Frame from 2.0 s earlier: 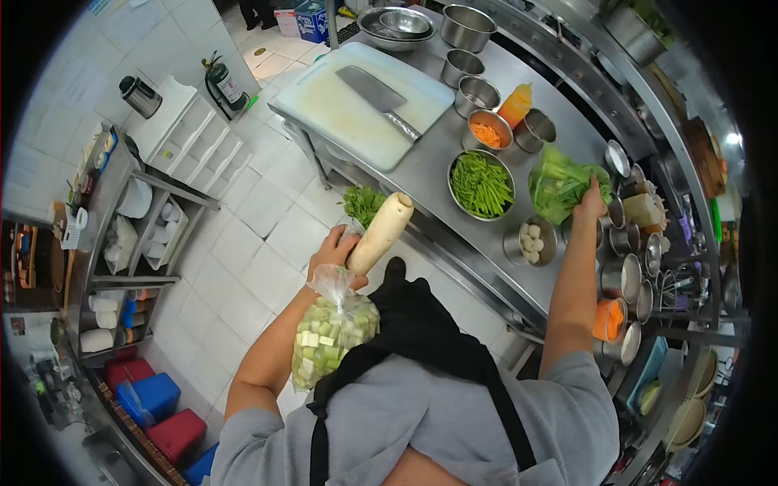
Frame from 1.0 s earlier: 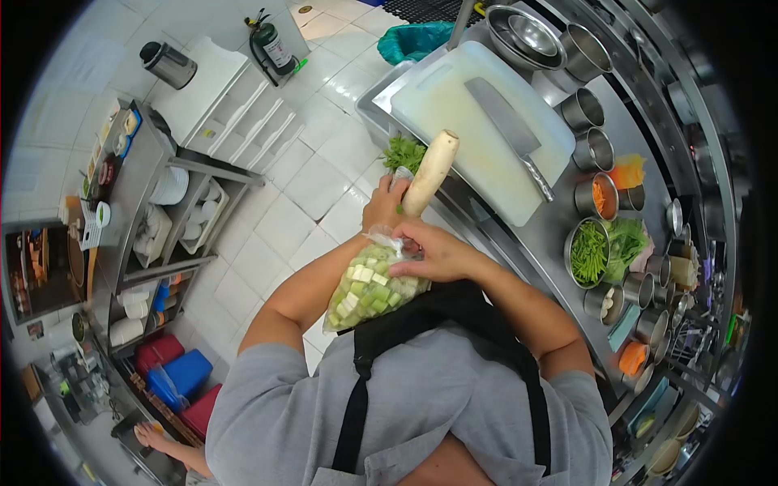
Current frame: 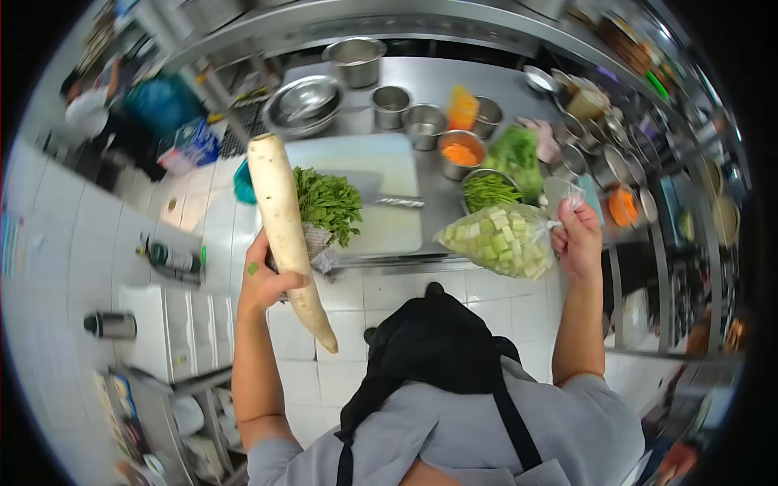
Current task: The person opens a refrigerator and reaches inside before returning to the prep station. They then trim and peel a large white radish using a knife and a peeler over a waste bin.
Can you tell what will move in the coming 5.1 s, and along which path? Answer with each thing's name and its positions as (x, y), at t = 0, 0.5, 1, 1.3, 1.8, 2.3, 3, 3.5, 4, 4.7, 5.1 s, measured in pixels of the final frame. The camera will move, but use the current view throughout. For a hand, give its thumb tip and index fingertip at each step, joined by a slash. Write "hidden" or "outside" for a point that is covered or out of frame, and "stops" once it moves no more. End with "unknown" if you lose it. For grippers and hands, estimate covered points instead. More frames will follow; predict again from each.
large white radish: (287, 237) (536, 138) (533, 145) (545, 142) stops
wrapped bunch of green herbs: (323, 213) (533, 116) (505, 122) (518, 113) stops
clear bag of diced green vegetables: (501, 239) (601, 249) (619, 261) (613, 242) (596, 160) (482, 173) (312, 215) (324, 204) (321, 206) (320, 207) (311, 219)
steel cleaver: (368, 191) (368, 191) (368, 191) (368, 191) (368, 191) (368, 191) (350, 190) (370, 161) (351, 177) (357, 178) (341, 201)
left hand: (304, 278)/(296, 226) (535, 107)/(530, 109) (533, 129)/(519, 123) (540, 123)/(529, 110) (598, 169)/(600, 127) (469, 145)/(468, 133) (289, 218)/(285, 212) (302, 191)/(299, 197) (306, 181)/(301, 185) (300, 185)/(295, 186) (296, 189)/(294, 189)
right hand: (564, 199)/(561, 209) (650, 244)/(646, 243) (661, 262)/(658, 261) (655, 236)/(652, 236) (626, 136)/(624, 144) (483, 114)/(486, 122) (382, 207)/(379, 185) (399, 185)/(400, 187) (386, 197)/(387, 199) (388, 202)/(388, 202) (370, 223)/(372, 224)

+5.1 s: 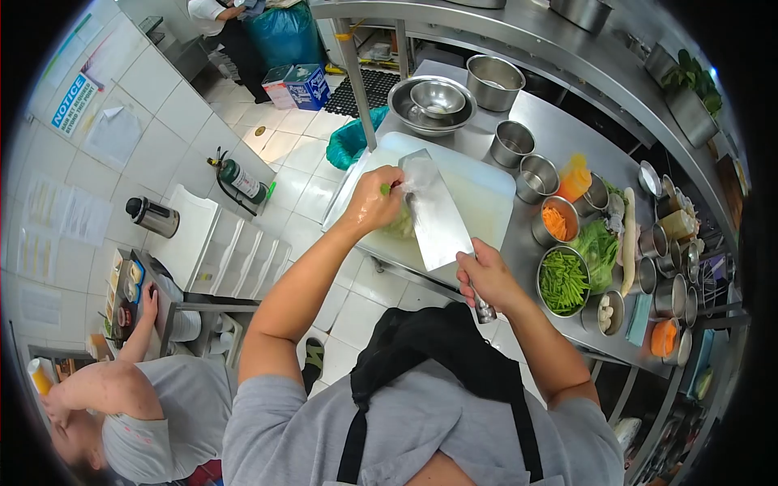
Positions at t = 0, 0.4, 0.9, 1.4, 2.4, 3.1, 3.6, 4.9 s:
clear bag of diced green vegetables: (399, 216) (393, 214) (404, 200) (404, 200) (416, 192) (374, 201) (353, 204) (435, 222)
steel cleaver: (436, 215) (421, 210) (487, 180) (467, 199) (478, 207) stops
small steel cup: (512, 142) (512, 142) (512, 142) (512, 142) (509, 141) (446, 192) (437, 184) (437, 184)
left hand: (400, 184)/(398, 182) (389, 183)/(389, 181) (345, 175)/(346, 172) (352, 179)/(356, 176) (411, 217)/(392, 171) (356, 216)/(351, 185) (344, 239)/(339, 181) (435, 188)/(419, 186)
right hand: (456, 253)/(456, 254) (440, 251)/(440, 252) (495, 236)/(495, 218) (455, 254)/(468, 210) (518, 156)/(515, 146) (462, 218)/(452, 209) (372, 231)/(381, 174) (458, 191)/(453, 195)

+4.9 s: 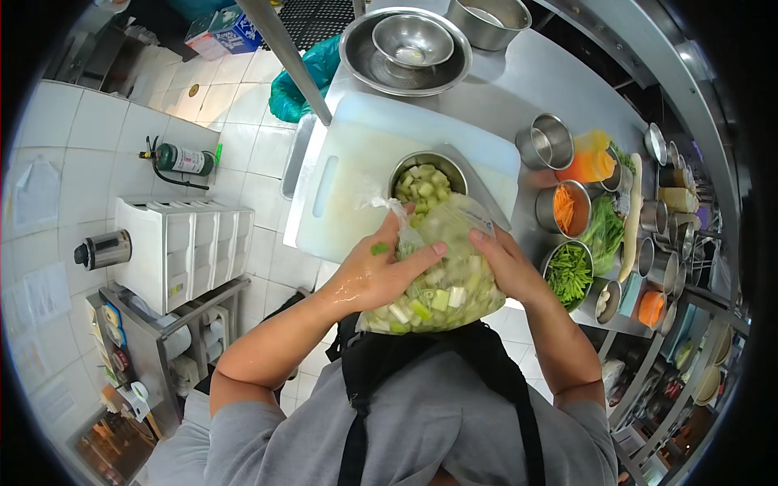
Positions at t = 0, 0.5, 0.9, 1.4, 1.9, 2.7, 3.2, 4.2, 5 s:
clear bag of diced green vegetables: (438, 277) (438, 273) (427, 272) (387, 260) (386, 259) (372, 250) (376, 242) (381, 246) (367, 251)
small steel cup: (428, 185) (428, 185) (428, 185) (428, 185) (448, 183) (415, 177) (415, 177) hidden hidden
left hand: (440, 248)/(408, 212) (434, 258)/(411, 207) (406, 285)/(407, 249) (351, 259)/(348, 248) (351, 247)/(347, 242) (366, 296)/(354, 221) (367, 274)/(353, 219) (372, 276)/(355, 224) (354, 265)/(341, 232)
right hand: (469, 234)/(456, 218) (465, 245)/(466, 212) (460, 268)/(459, 235) (425, 280)/(415, 259) (468, 224)/(470, 217) (387, 299)/(392, 227) (422, 278)/(420, 229) unknown

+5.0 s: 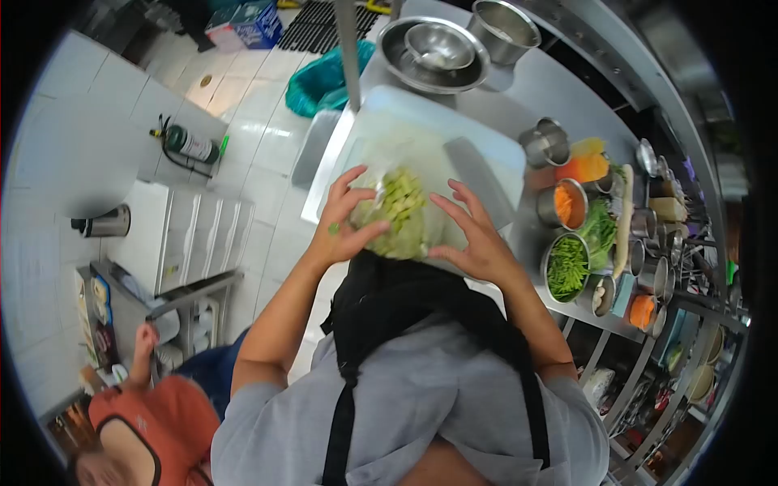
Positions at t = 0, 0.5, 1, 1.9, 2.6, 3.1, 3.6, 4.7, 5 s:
clear bag of diced green vegetables: (396, 215) (398, 209) (415, 246) (402, 235) (368, 224) (301, 282) (251, 447) outside outside
knotted scrap of clear plastic: hidden (312, 185) (400, 185) (221, 287) hidden hidden hidden hidden hidden
left hand: (383, 228)/(374, 194) (353, 177)/(359, 181) (413, 185)/(412, 152) (244, 272)/(256, 264) (299, 161)/(288, 155) (264, 260)/(309, 240) (234, 428)/(227, 403) outside/(208, 480) outside
right hand: (437, 247)/(437, 201) (463, 219)/(464, 215) (378, 223)/(416, 145) (377, 207)/(394, 210) (370, 195)/(388, 207) (272, 284)/(302, 286) (251, 477)/(229, 460) outside outside

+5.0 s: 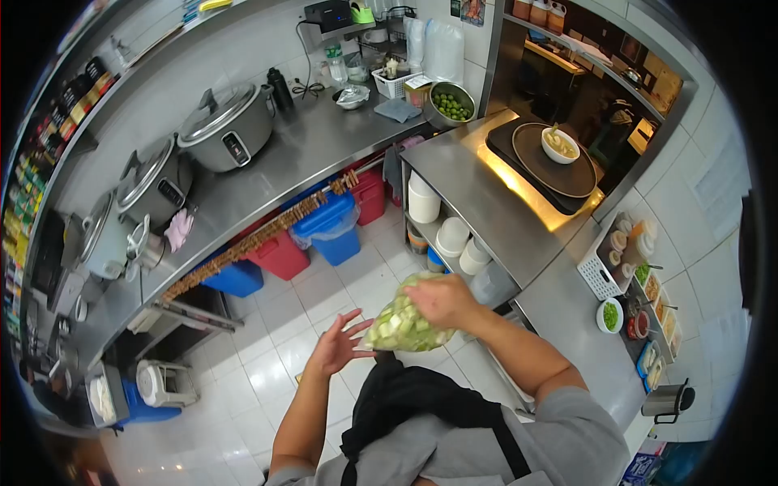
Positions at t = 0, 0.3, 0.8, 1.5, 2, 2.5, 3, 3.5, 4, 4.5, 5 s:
clear bag of diced green vegetables: (407, 320) (446, 229) (475, 187) (431, 178) (413, 184) (376, 226) (329, 277) (355, 270) (346, 282) (285, 323) (288, 438)
large clear plastic bag: hidden hidden (437, 34) (444, 43) (441, 25) outside (469, 194) (405, 279) (407, 301) (306, 403) (346, 477)
left hand: (342, 315)/(366, 314) (346, 187)/(349, 187) (442, 38)/(443, 34) (463, 26)/(459, 25) outside (386, 0)/(390, 5) (556, 120)/(548, 135) (459, 282)/(468, 282) (386, 289)/(383, 291) (309, 375)/(307, 381) outside
right hand: (408, 294)/(424, 301) (461, 204)/(467, 218) (498, 175)/(500, 192) (458, 180)/(445, 192) (437, 185)/(422, 200) (400, 236)/(382, 250) (340, 299)/(326, 303) (379, 277)/(363, 285) (345, 305)/(336, 297) (269, 359)/(271, 343) (283, 461)/(276, 446)

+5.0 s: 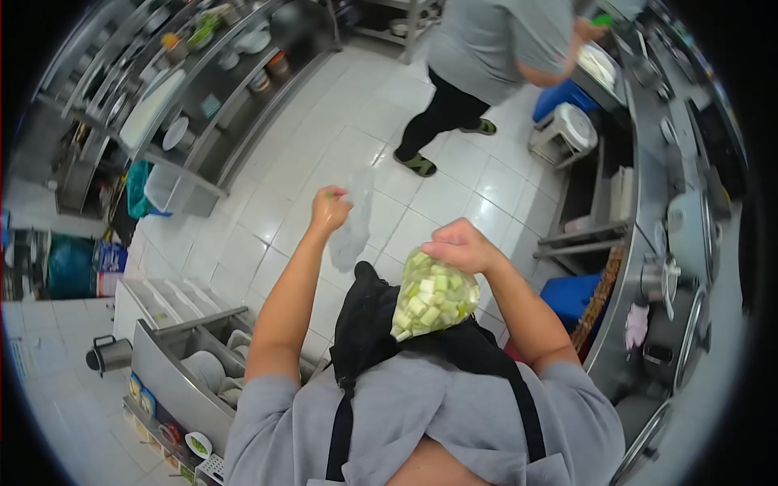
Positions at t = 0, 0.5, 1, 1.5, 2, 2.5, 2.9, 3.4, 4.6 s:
clear bag of diced green vegetables: (434, 295) (375, 145) (356, 71) (367, 36) (412, 13) (447, 11) (465, 18) (500, 12) outside
large clear plastic bag: (353, 221) (365, 86) (334, 42) (360, 6) outside (455, 2) (476, 6) (505, 3) outside
left hand: (349, 203)/(344, 193) (383, 136)/(378, 134) (348, 41)/(353, 45) (368, 1)/(373, 6) outside/(414, 5) outside/(448, 2) outside outside outside
right hand: (424, 252)/(443, 266) (370, 110)/(375, 124) (352, 52)/(354, 58) (374, 21)/(372, 24) (422, 3)/(419, 7) (454, 5)/(451, 11) (475, 14)/(474, 20) (505, 9)/(503, 14) outside/(538, 0)

